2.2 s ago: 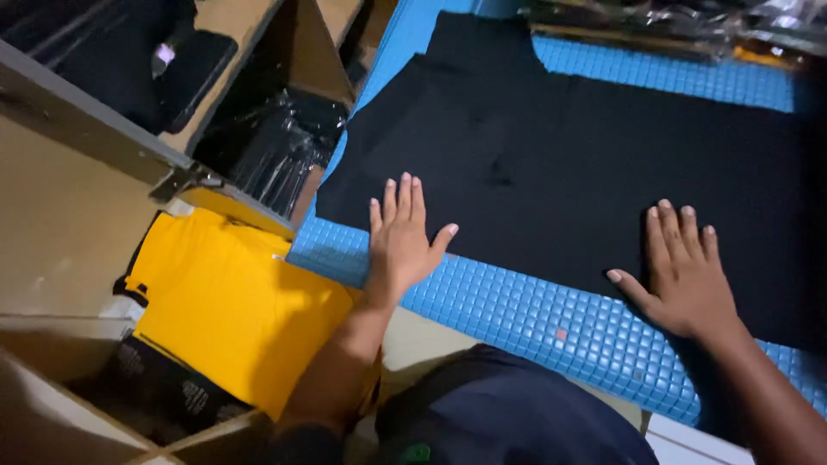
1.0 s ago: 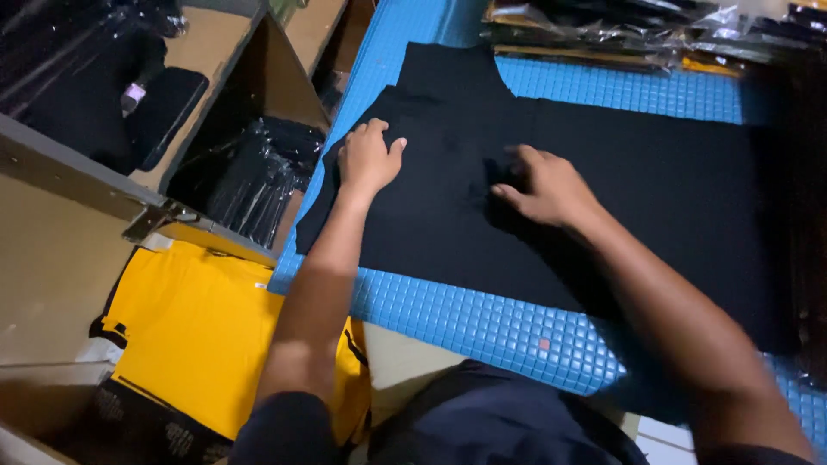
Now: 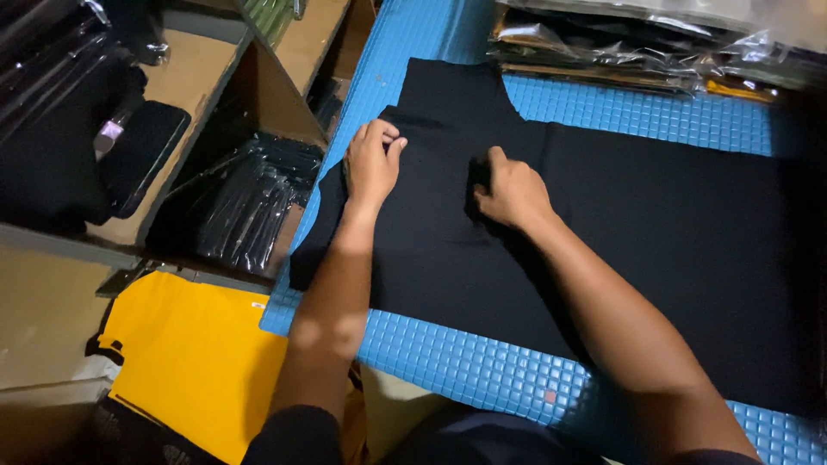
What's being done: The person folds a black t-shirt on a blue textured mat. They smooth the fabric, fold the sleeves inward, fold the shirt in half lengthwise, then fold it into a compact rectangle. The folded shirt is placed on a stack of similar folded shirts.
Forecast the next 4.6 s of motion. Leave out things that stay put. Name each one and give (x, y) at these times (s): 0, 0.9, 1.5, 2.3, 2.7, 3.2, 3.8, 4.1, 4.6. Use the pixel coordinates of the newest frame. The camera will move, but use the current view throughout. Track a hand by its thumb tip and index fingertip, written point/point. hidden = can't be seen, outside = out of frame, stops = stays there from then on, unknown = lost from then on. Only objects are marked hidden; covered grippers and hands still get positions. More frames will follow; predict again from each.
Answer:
black t-shirt: (543, 235) (530, 238) (513, 245) (513, 257) (521, 254) (520, 252) (510, 264) (515, 262) (517, 256)
left hand: (402, 140)/(394, 136) (381, 265)/(321, 242) (364, 274)/(327, 249) (339, 258)/(334, 249) (340, 253)/(330, 250) (328, 251)/(311, 239) (306, 266)/(307, 264) (304, 269)/(296, 263) (312, 276)/(299, 271)
right hand: (480, 198)/(492, 163) (409, 176)/(399, 136) (376, 242)/(362, 197) (355, 230)/(353, 208) (387, 190)/(376, 142) (400, 190)/(401, 148) (450, 251)/(442, 238) (468, 298)/(461, 289) (474, 321)/(470, 312)

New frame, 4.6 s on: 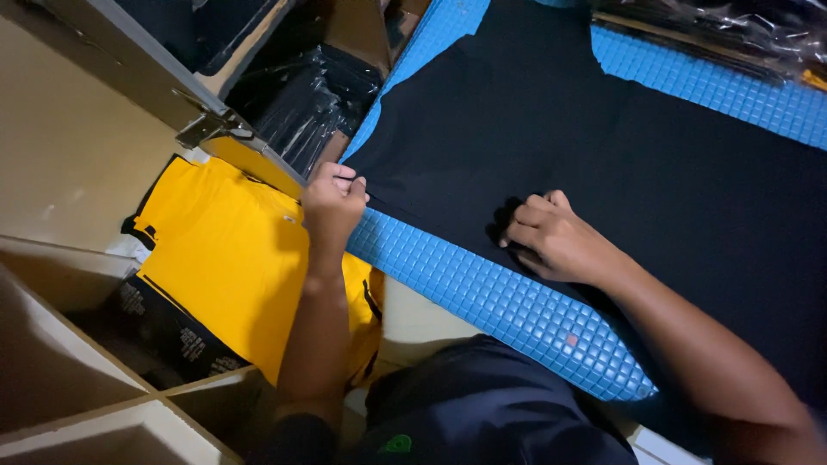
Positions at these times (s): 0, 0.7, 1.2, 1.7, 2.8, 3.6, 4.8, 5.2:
black t-shirt: (584, 187) (582, 187) (583, 185) (581, 187) (587, 189) (593, 192) (615, 205) (603, 204)
left hand: (365, 182)/(354, 174) (361, 183)/(347, 178) (356, 183)/(343, 178) (415, 197)/(410, 182) (474, 225)/(461, 172) (461, 215)/(425, 165) (521, 232)/(512, 180) (581, 138)/(585, 100)
right hand: (516, 253)/(515, 243) (518, 261)/(515, 247) (519, 262)/(516, 251) (505, 264)/(519, 255) (483, 201)/(473, 179) (490, 217)/(518, 158) (542, 278)/(564, 221) (580, 156)/(605, 114)

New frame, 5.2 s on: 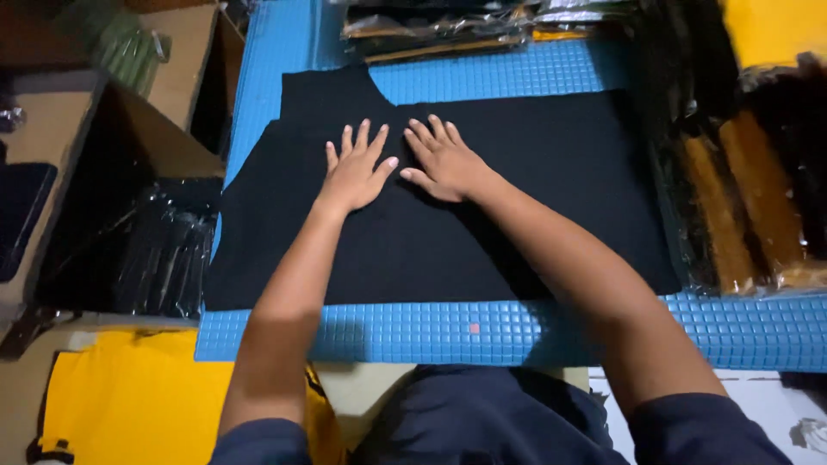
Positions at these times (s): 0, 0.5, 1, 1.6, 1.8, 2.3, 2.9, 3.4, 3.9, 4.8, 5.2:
black t-shirt: (446, 200) (443, 198) (434, 202) (430, 201) (432, 201) (432, 212) (429, 216) (427, 218) (421, 210) (434, 214) (437, 212)
left hand: (395, 159)/(386, 129) (377, 161)/(365, 128) (371, 165)/(356, 134) (355, 161)/(335, 130) (354, 160)/(331, 131) (355, 179)/(330, 146) (319, 175)/(278, 153) (299, 180)/(262, 161) (291, 183)/(262, 164) (332, 150)/(317, 120) (302, 133)/(267, 117)
right hand: (403, 174)/(407, 132) (562, 127)/(586, 87) (574, 117)/(614, 85) (568, 124)/(606, 85) (537, 129)/(574, 81) (511, 145)/(546, 100) (291, 139)/(277, 124) (313, 110)/(308, 78) (268, 192)/(247, 166) (535, 124)/(542, 88) (484, 132)/(497, 101)

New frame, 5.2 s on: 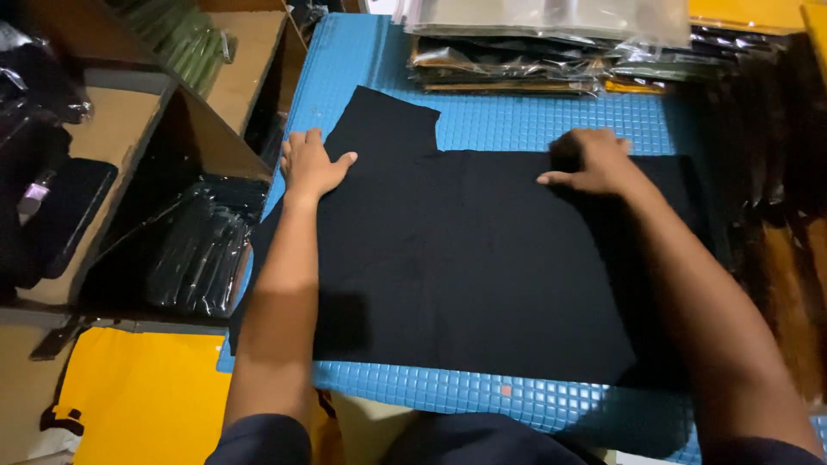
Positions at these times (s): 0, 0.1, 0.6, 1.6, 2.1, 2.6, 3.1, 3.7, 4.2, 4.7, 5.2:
black t-shirt: (476, 256) (473, 257) (477, 257) (481, 299) (479, 297) (486, 294) (494, 299) (495, 300) (492, 299) (494, 278) (473, 231)
left hand: (351, 157)/(320, 136) (341, 156)/(319, 143) (324, 153)/(323, 158) (294, 280)/(287, 277) (451, 282)/(450, 259) (480, 291)/(486, 272) (475, 292)/(469, 283) (472, 296)/(462, 285) (482, 314)/(482, 285) (467, 288)/(454, 232) (408, 213)/(390, 180)
right hand: (538, 182)/(555, 150) (504, 179)/(524, 155) (492, 172)/(503, 159) (496, 309)/(499, 280) (604, 291)/(609, 263) (631, 242)/(611, 220) (719, 284)/(723, 286) (738, 322)/(744, 314) (678, 347)/(711, 302) (576, 291)/(594, 230) (571, 217)/(579, 171)

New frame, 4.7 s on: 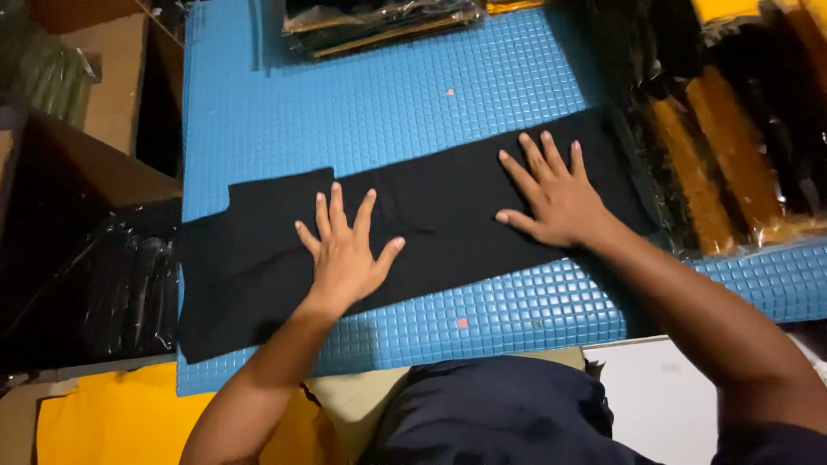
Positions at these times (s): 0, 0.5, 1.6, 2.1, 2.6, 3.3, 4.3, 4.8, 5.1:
black t-shirt: (421, 227) (393, 189) (380, 193) (383, 192) (375, 194) (377, 190) (405, 180) (409, 180) (412, 177)
left hand: (398, 244)/(370, 194) (321, 188)/(291, 160) (194, 226)/(177, 227) (191, 216)/(183, 197) (179, 211)/(179, 199) (185, 209)/(191, 200) (386, 206)/(364, 187) (364, 203)/(361, 186) (383, 199)/(380, 157)
right hand: (501, 217)/(502, 155) (483, 150)/(479, 104) (278, 208)/(267, 197) (328, 290)/(293, 279) (304, 297)/(315, 287) (311, 306)/(307, 295) (434, 172)/(430, 166) (445, 171)/(437, 161) (506, 118)/(510, 120)

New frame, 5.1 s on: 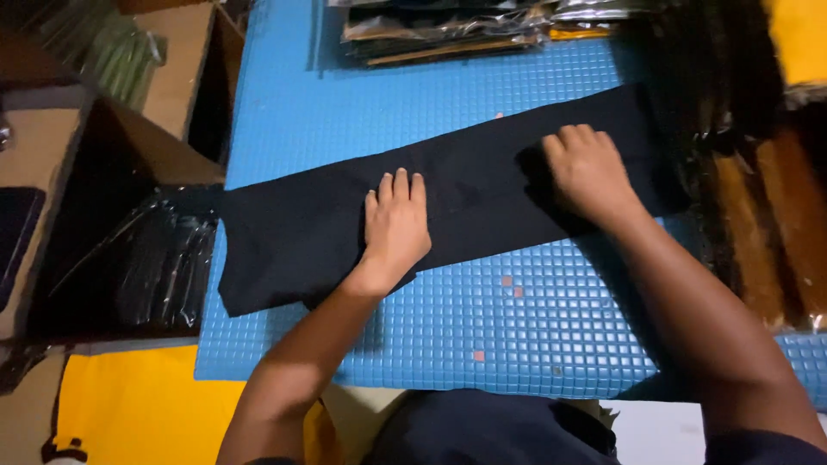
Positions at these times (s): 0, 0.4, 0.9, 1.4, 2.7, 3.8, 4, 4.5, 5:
left hand: (414, 219)/(417, 176) (406, 207)/(400, 176) (401, 213)/(400, 189) (433, 213)/(423, 176) (382, 193)/(354, 163) (374, 192)/(355, 155) (367, 179)/(361, 145) (510, 221)/(509, 214) (489, 224)/(503, 205)
right hand: (551, 153)/(555, 156) (646, 133)/(650, 127) (657, 135)/(657, 139) (616, 128)/(616, 126) (462, 183)/(470, 125) (454, 205)/(485, 144) (462, 218)/(485, 167) (612, 157)/(619, 138) (619, 184)/(636, 162)

